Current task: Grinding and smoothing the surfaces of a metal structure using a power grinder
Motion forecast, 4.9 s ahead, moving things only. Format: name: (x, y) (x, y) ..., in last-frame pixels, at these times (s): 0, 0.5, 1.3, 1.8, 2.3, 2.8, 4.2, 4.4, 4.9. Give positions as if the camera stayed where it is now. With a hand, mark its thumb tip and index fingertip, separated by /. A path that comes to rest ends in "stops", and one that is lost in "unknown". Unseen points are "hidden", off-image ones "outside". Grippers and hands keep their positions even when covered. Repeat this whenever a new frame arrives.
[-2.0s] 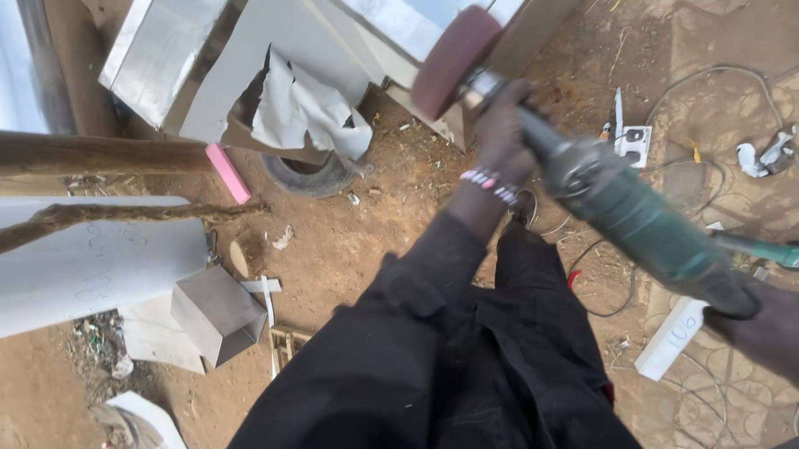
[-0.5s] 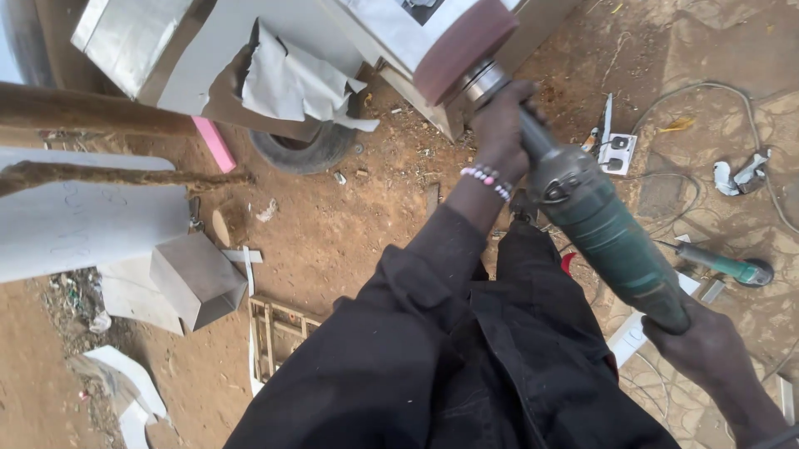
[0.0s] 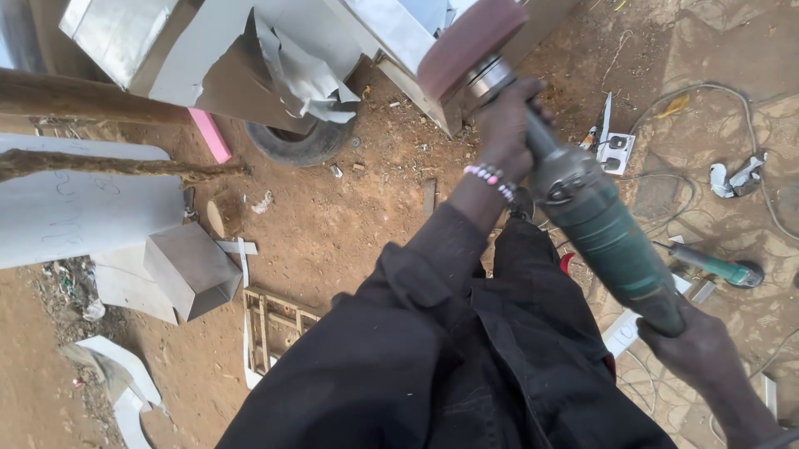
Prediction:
green power grinder with maroon abrasive wheel: (579, 200) (570, 207) (594, 188) (582, 196) (592, 193) (522, 181) (477, 90) (465, 103) (430, 129)
left hand: (549, 85)/(538, 89) (536, 91)/(526, 96) (549, 73)/(535, 79) (536, 78)/(525, 86) (547, 69)/(530, 81) (456, 67)/(444, 75) outside outside (363, 11)/(354, 26)
right hand: (644, 327)/(657, 322) (646, 330)/(658, 325) (670, 318)/(683, 315) (663, 322)/(677, 327) (670, 326)/(677, 313) (651, 305)/(650, 288) (551, 267)/(569, 288) (544, 271)/(561, 284) (530, 270)/(551, 284)

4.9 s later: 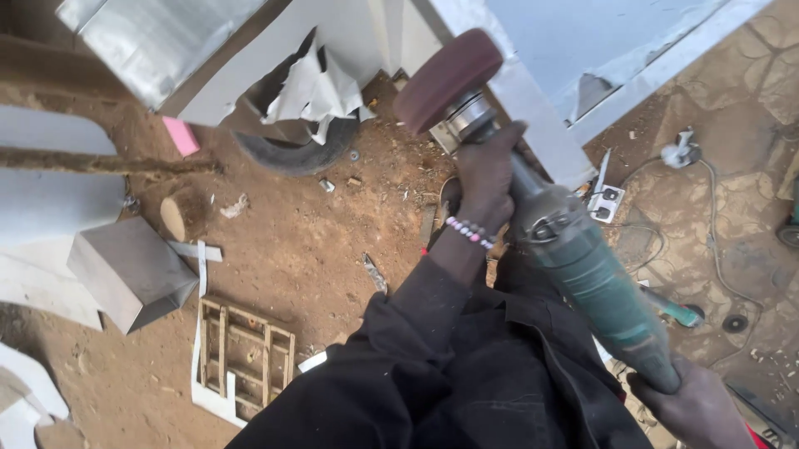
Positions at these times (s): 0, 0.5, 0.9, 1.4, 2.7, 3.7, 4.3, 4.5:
green power grinder with maroon abrasive wheel: (559, 239) (608, 213) (610, 217) (550, 231) (451, 238) (448, 327) (422, 280) (426, 233)
left hand: (532, 124)/(516, 135) (594, 98)/(575, 91) (604, 102)/(585, 107) (519, 125)/(509, 134) (396, 179)/(386, 185) (373, 295)/(363, 304) (343, 218)/(334, 227) (333, 168)/(322, 172)
right hand: (634, 381)/(649, 394) (639, 371)/(654, 383) (634, 372)/(651, 389) (633, 364)/(638, 358) (486, 95)/(538, 63) (538, 143)/(579, 126) (552, 266)/(556, 223) (576, 302)/(568, 262)

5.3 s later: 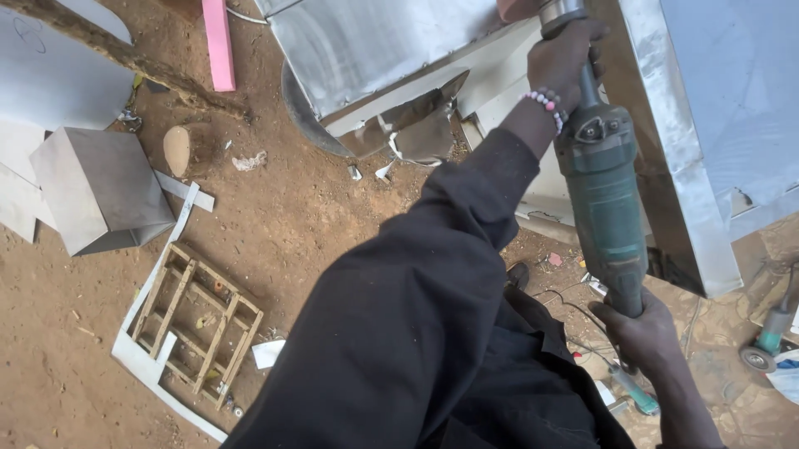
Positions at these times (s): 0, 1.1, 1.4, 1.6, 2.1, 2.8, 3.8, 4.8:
green power grinder with maroon abrasive wheel: (597, 155) (535, 195) (499, 203) (560, 182) (439, 217) (419, 230) (464, 221) (541, 186)
left hand: (606, 32)/(592, 41) (525, 74)/(502, 91) (475, 89)/(455, 87) (544, 64)/(527, 78) (389, 118)/(372, 123) (367, 139)/(352, 144) (418, 120)/(403, 122) (527, 70)/(509, 69)
right hand: (593, 306)/(608, 312) (576, 331)/(588, 322) (560, 334)/(565, 317) (593, 326)/(601, 323) (542, 329)/(541, 306) (532, 329)/(531, 304) (550, 345)/(551, 321) (582, 326)/(589, 326)

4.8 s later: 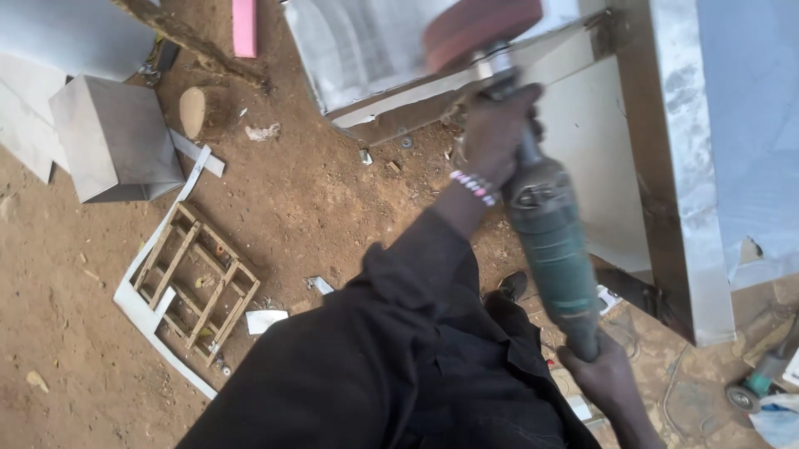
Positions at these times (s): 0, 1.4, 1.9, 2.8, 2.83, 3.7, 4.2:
green power grinder with maroon abrasive wheel: (542, 207) (478, 234) (474, 236) (513, 223) (516, 226) (380, 102) (398, 131)
left hand: (545, 87)/(527, 82) (442, 123)/(433, 131) (431, 134)/(419, 140) (494, 123)/(486, 130) (499, 126)/(492, 134) outside outside
right hand: (561, 350)/(568, 351) (541, 354)/(547, 343) (537, 354)/(547, 342) (537, 371)/(552, 359) (539, 372)/(555, 359) (466, 256)/(482, 243) (471, 290)/(491, 273)

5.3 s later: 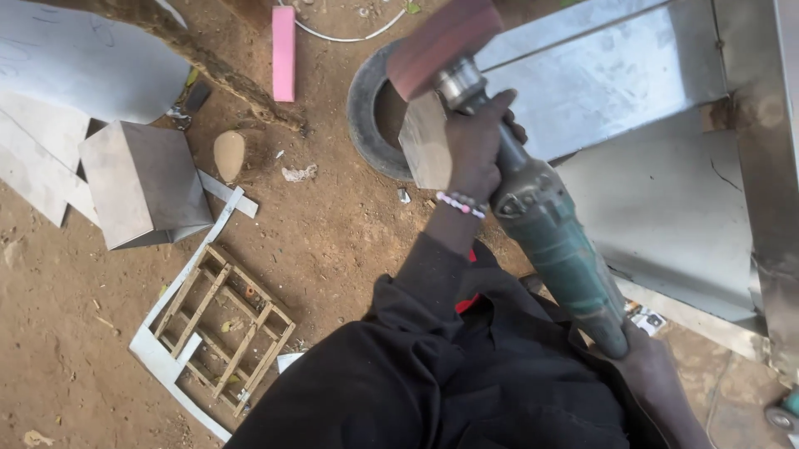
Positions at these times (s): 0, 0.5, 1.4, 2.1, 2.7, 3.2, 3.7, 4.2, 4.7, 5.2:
green power grinder with maroon abrasive wheel: (534, 212) (506, 216) (542, 228) (514, 211) (612, 229) outside outside outside outside outside
left hand: (520, 90)/(498, 96) (473, 113)/(456, 123) (507, 109)/(488, 115) (486, 97)/(453, 97) (640, 104)/(599, 94) outside outside outside outside outside
right hand: (590, 347)/(605, 333) (600, 350)/(616, 329) (621, 374)/(632, 358) (596, 353)/(605, 339) (655, 388)/(672, 357) outside outside outside outside outside

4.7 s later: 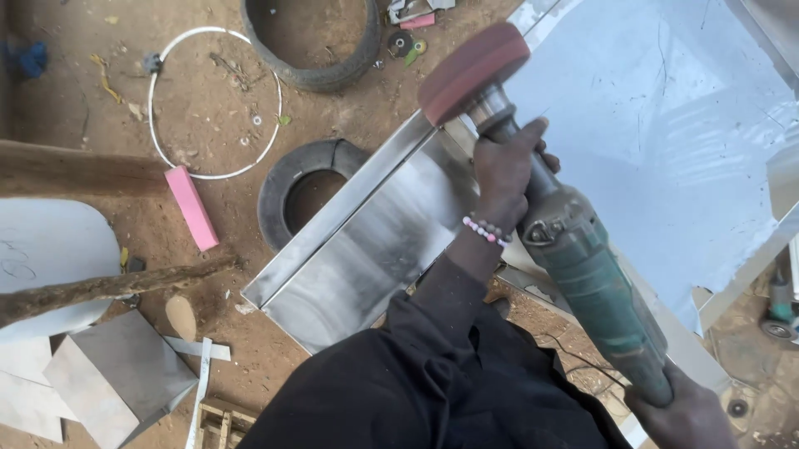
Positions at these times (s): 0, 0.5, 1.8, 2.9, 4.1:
green power grinder with maroon abrasive wheel: (567, 239) (563, 221) (555, 221) (513, 207) (525, 222)
left hand: (544, 118)/(523, 128) (546, 98)/(519, 95) (531, 103)/(513, 114) (493, 99)/(468, 101) (519, 110)/(501, 121)
right hand: (632, 388)/(639, 367) (626, 370)/(633, 347) (621, 369)/(635, 355) (599, 357)/(582, 320) (605, 367)/(596, 344)

